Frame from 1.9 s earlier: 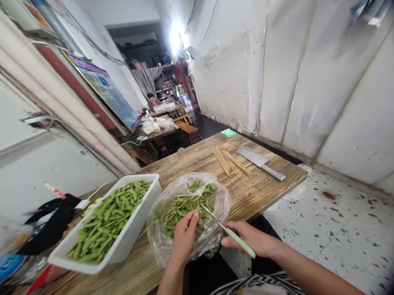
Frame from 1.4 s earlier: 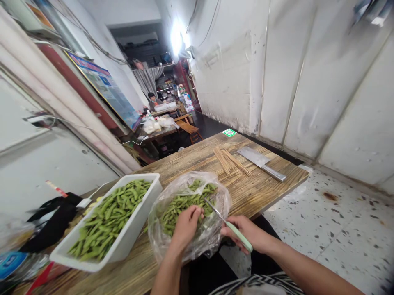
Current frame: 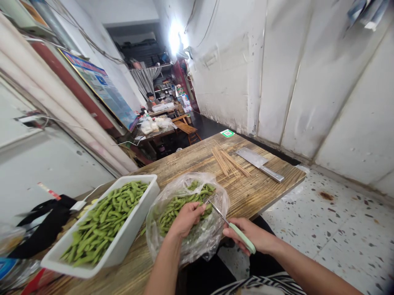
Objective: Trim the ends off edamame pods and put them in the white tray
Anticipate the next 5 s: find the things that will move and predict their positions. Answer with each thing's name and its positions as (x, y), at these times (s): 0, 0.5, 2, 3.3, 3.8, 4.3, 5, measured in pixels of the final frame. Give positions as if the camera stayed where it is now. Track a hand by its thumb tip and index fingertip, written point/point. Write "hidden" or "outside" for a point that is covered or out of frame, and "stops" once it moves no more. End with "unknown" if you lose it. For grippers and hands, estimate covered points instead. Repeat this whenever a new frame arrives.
handful of edamame pods: (204, 207) (201, 207) (203, 211) (204, 207) (199, 212) (200, 213) (166, 219)
left hand: (208, 204)/(203, 213) (207, 203)/(206, 203) (211, 208)/(210, 216) (213, 206)/(211, 204) (211, 209)/(208, 214) (203, 204)/(202, 211) (173, 205)/(178, 212)

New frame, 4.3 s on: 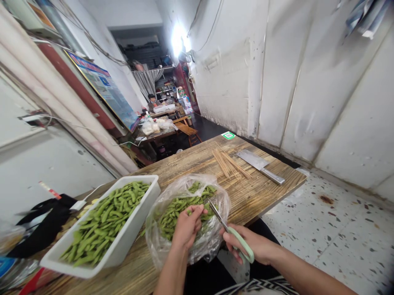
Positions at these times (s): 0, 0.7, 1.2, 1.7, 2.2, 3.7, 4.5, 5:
green-handled scissors: (228, 229) (228, 226) (233, 225) (235, 224) (237, 226) (230, 226) (237, 236) (238, 232)
handful of edamame pods: (201, 214) (168, 219) hidden hidden hidden hidden hidden hidden
handful of edamame pods: hidden hidden hidden hidden hidden (208, 209) (210, 217) (209, 213)
left hand: (204, 205)/(203, 212) (175, 206)/(179, 213) (67, 216)/(60, 226) (106, 209)/(103, 204) (215, 211)/(216, 212) (212, 206)/(207, 207) (209, 220)/(215, 216) (213, 216)/(212, 213)
right hand: (224, 234)/(223, 239) (223, 229)/(225, 236) (226, 234)/(230, 239) (231, 220)/(229, 231) (236, 222)/(234, 235) (225, 231)/(229, 238) (235, 230)/(230, 245) (233, 239)/(229, 241)

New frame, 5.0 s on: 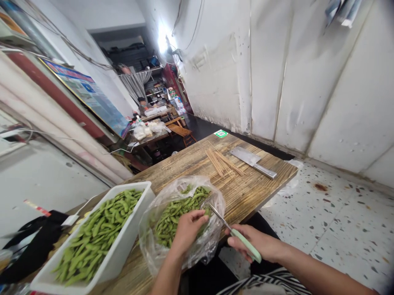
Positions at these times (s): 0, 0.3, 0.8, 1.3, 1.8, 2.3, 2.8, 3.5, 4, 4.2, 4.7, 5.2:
green-handled scissors: (233, 231) (231, 231) (231, 232) (229, 232) (228, 231) (232, 222) (232, 226) (229, 231) (228, 230) stops
handful of edamame pods: (204, 215) (203, 218) (203, 219) (201, 211) (202, 222) (182, 221) (190, 216) (200, 208) (197, 220) (199, 219) (202, 216) (192, 218)
left hand: (208, 217)/(208, 214) (209, 219)/(209, 213) (210, 220)/(210, 216) (208, 213)/(207, 212) (208, 213)/(209, 218) (186, 209)/(186, 211) (204, 214)/(207, 214) (197, 203)/(197, 209) (197, 210)/(194, 214) (196, 211)/(195, 215) (200, 216)/(198, 219) (191, 209)/(193, 213)
right hand: (227, 239)/(225, 241) (225, 245)/(225, 240) (226, 249)/(226, 241) (224, 243)/(225, 242) (224, 248)/(224, 240) (225, 227)/(226, 233) (227, 232)/(230, 238) (225, 234)/(224, 241) (224, 233)/(224, 242) (222, 235)/(226, 246) (218, 231)/(224, 241) (219, 239)/(219, 239)

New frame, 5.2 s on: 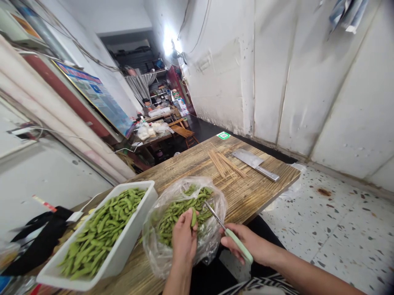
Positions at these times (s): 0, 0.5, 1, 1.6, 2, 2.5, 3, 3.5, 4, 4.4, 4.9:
green-handled scissors: (227, 231) (224, 231) (227, 230) (226, 230) (229, 224) (230, 229) (230, 229) (233, 231) (231, 224) stops
handful of edamame pods: (194, 218) (199, 220) (196, 220) (195, 219) (165, 222) hidden hidden hidden hidden hidden hidden
left hand: (194, 209)/(195, 213) (202, 212)/(202, 212) (202, 213)/(202, 217) (203, 215)/(202, 217) (176, 213)/(178, 216) (87, 206)/(93, 205) (109, 204)/(112, 202) (201, 196)/(201, 194) (210, 206)/(209, 209) (212, 209)/(209, 215) (204, 205)/(198, 210)
right hand: (221, 240)/(221, 239) (218, 246)/(218, 240) (223, 243)/(222, 242) (223, 242)/(226, 243) (222, 232)/(226, 235) (223, 239)/(227, 240) (224, 237)/(226, 238) (228, 238)/(229, 238) (225, 230)/(227, 235) (223, 232)/(229, 237) (224, 228)/(231, 240)

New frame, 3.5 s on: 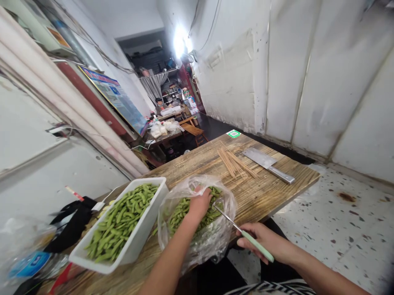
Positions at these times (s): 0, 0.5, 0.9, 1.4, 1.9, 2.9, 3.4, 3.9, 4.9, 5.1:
green-handled scissors: (243, 233) (241, 226) (238, 226) (240, 228) (239, 228) (240, 227) (237, 227) stops
handful of edamame pods: hidden (212, 207) (213, 212) (213, 210) (216, 210) (205, 204) (207, 209) (208, 211) stops
left hand: (210, 195)/(210, 193) (219, 206)/(218, 209) (221, 209)/(218, 215) (213, 204)/(207, 208) (216, 208)/(211, 213) (212, 204)/(212, 208) (214, 207)/(213, 210) (218, 208)/(217, 212) (213, 203)/(210, 209) (213, 203)/(208, 211)
right hand: (237, 240)/(238, 240) (234, 232)/(236, 237) (233, 234)/(238, 239) (233, 230)/(240, 242) (231, 232)/(238, 239) (235, 235)/(236, 237) (230, 234)/(236, 237) (229, 235)/(234, 236) (230, 227)/(237, 240) (230, 227)/(236, 236)

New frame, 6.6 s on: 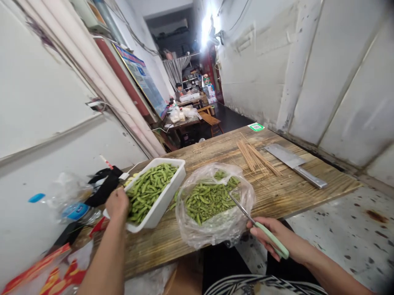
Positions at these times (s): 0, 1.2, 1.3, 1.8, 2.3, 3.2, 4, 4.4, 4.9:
handful of edamame pods: hidden (208, 192) (214, 196) (222, 202) (229, 205) (228, 207) (216, 199) (211, 196) (223, 202)

